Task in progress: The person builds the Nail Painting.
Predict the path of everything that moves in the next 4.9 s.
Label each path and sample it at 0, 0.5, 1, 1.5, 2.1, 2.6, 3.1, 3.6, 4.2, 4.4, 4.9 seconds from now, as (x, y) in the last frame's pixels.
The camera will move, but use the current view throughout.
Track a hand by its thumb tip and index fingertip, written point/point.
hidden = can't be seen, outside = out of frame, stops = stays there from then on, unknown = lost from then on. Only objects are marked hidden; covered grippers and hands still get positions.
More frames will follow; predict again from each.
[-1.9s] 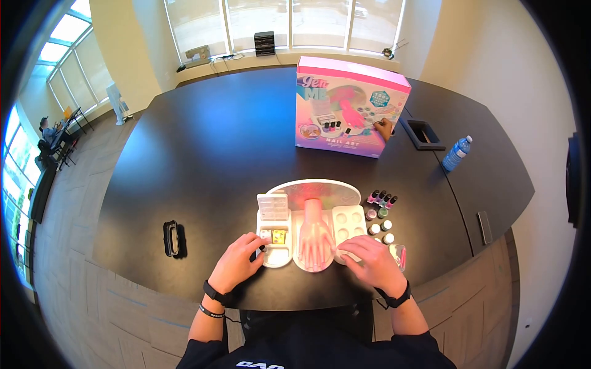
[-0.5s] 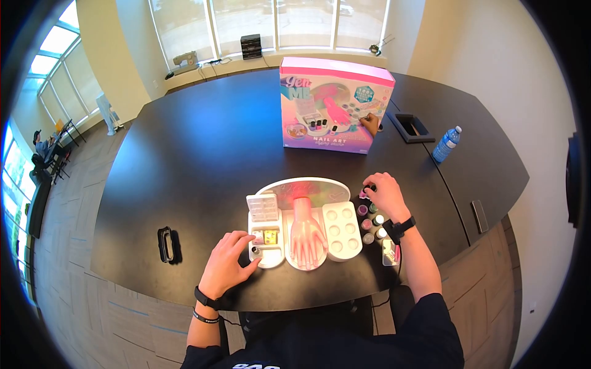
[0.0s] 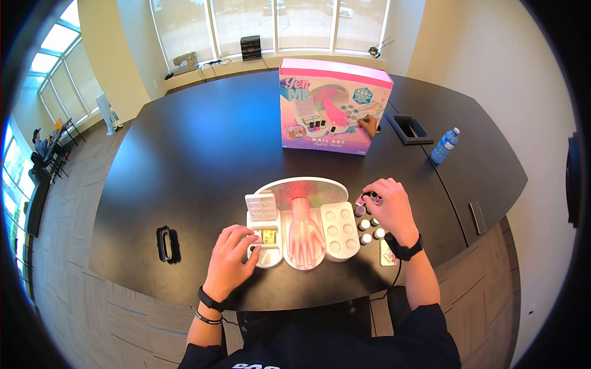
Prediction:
bright pink nail polish bottle: (363, 198) (321, 247) (301, 259) (275, 252) (260, 250) (260, 249) (259, 249) (260, 250) (260, 250) (260, 250) hidden
purple nail polish bottle: (367, 193) (367, 193) (367, 193) (367, 193) (367, 193) (367, 193) (367, 193) (368, 193) (367, 192) (368, 191) (339, 216)
left hand: (257, 247)/(256, 237) (302, 263)/(303, 244) (302, 266)/(301, 251) (279, 257)/(279, 243) (261, 252)/(262, 244) (261, 252)/(261, 244) (261, 253)/(260, 243) (259, 256)/(259, 238) (260, 258)/(261, 239) (262, 255)/(262, 237) (276, 254)/(275, 234)
right hand: (365, 197)/(367, 192) (327, 244)/(326, 237) (308, 262)/(304, 249) (320, 251)/(315, 235) (343, 240)/(341, 227) (359, 222)/(360, 213) (376, 197)/(376, 189) (373, 192)/(375, 182) (370, 188)/(371, 180) (372, 187)/(374, 180) (344, 214)/(347, 205)

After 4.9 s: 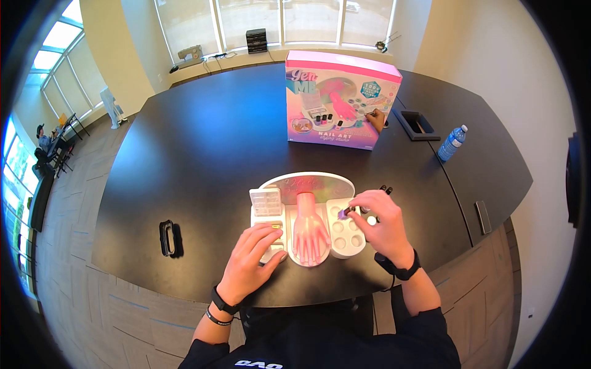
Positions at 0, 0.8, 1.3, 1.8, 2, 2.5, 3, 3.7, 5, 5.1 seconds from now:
purple nail polish bottle: (345, 213) (293, 251) (275, 246) stops
light pink nail polish bottle: (389, 190) (389, 190) (389, 190) (389, 190) (389, 190) (386, 193) (387, 193) (388, 193) (289, 245) (284, 243)
left hand: (280, 251)/(280, 230) (296, 256)/(296, 234) (277, 250)/(277, 239) (273, 249)/(274, 240) (271, 249)/(273, 240) (271, 250)/(271, 239) (269, 251)/(270, 240) (270, 252)/(269, 235) (291, 251)/(291, 236) (286, 250)/(288, 235)
right hand: (350, 211)/(354, 201) (302, 253)/(299, 242) (341, 222)/(342, 212) (362, 216)/(363, 210) (368, 213)/(369, 207) (387, 195)/(389, 187) (388, 195)/(390, 185) (391, 192)/(392, 184) (305, 244)/(300, 233) (312, 239)/(308, 228)

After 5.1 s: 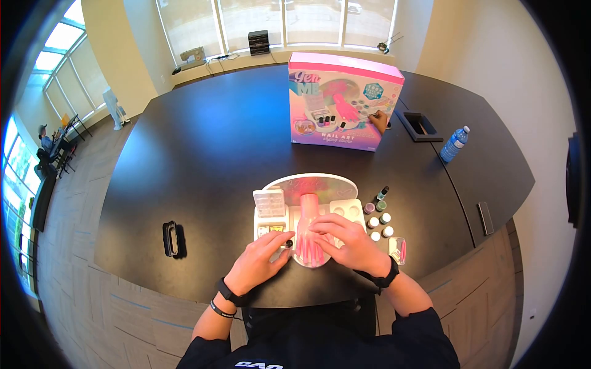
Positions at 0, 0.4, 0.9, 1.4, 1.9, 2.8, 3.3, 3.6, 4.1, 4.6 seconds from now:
teal nail polish bottle: (382, 193) (382, 193) (382, 193) (382, 193) (383, 193) (361, 206) (302, 252) (286, 258) (266, 262) (266, 261)
left hand: (290, 251)/(291, 235) (282, 249)/(287, 237) (280, 249)/(285, 241) (280, 251)/(285, 238) (258, 254)/(270, 233) (254, 246)/(260, 235) (293, 260)/(295, 241) (287, 263)/(288, 247) (268, 264)/(269, 253) (267, 263)/(269, 255)
right hand: (316, 240)/(311, 229) (353, 217)/(352, 205) (375, 201)/(375, 191) (383, 196)/(383, 186) (385, 196)/(383, 187) (366, 206)/(365, 196) (312, 252)/(305, 241) (300, 261)/(292, 248) (314, 261)/(307, 252) (316, 264)/(312, 256)

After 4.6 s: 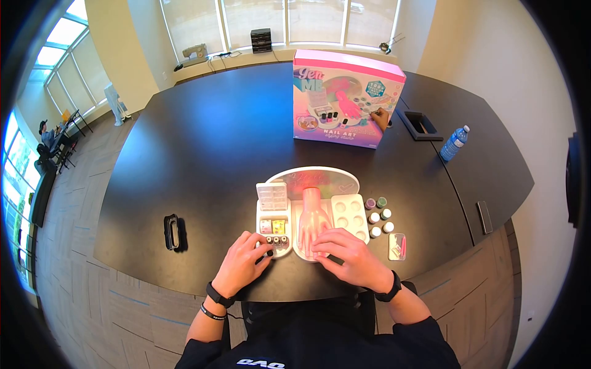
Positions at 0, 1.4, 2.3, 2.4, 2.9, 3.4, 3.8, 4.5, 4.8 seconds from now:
purple glitter jar: (369, 204) (369, 204) (369, 204) (369, 204) (371, 203) (370, 195) (348, 204) (341, 205) (341, 206)
left hand: (269, 256)/(271, 248) (268, 250)/(264, 243) (292, 249)/(289, 243) (292, 248)/(289, 242) (282, 242)/(278, 237) (267, 243)/(265, 233) (272, 246)/(269, 228) (278, 245)/(274, 226) (278, 246)/(273, 227)
right hand: (319, 257)/(315, 248) (327, 255)/(323, 246) (381, 201)/(380, 193) (379, 200)/(378, 193) (371, 205)/(371, 200) (368, 199)/(370, 193) (348, 208)/(349, 200) (343, 210)/(343, 204) (342, 210)/(341, 205)

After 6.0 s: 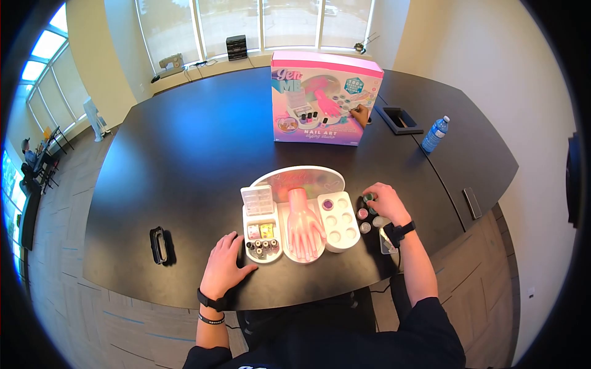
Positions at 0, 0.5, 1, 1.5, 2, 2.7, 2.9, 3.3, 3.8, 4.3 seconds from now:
green glitter jar: (368, 197) (362, 190) (344, 200) stops
left hand: (254, 264)/(240, 232) (253, 266)/(243, 239) (256, 261)/(241, 229) (276, 270)/(274, 246) (295, 282)/(295, 264) (296, 288)/(297, 274) stops
right hand: (368, 201)/(365, 193) (362, 194)/(360, 184) (344, 205)/(343, 196) (345, 206)/(343, 197) (345, 205)/(343, 199) (369, 206)/(366, 199) (371, 211)/(368, 201) (373, 214)/(371, 204) (373, 211)/(372, 202) (362, 214)/(361, 206)

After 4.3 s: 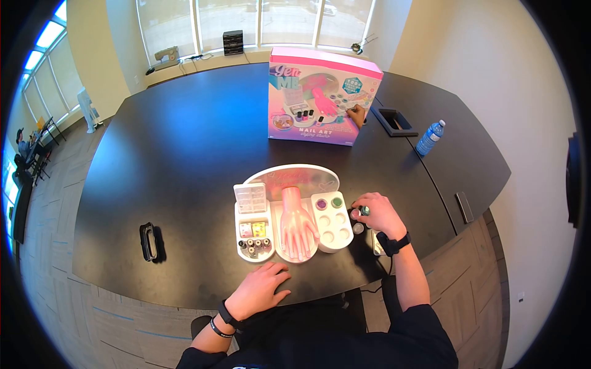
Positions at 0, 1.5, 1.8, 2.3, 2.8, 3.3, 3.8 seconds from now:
pink glitter jar: (356, 213) (325, 220) stops
teal glitter jar: (365, 210) (365, 210) (365, 210) (365, 209) (366, 209) (366, 205) (353, 214)
right hand: (356, 214)/(354, 206) (325, 222)/(324, 218) (325, 223)/(324, 217) (358, 205)/(355, 196) (362, 213)/(362, 203) (362, 211)/(363, 202) (347, 218)/(347, 209)

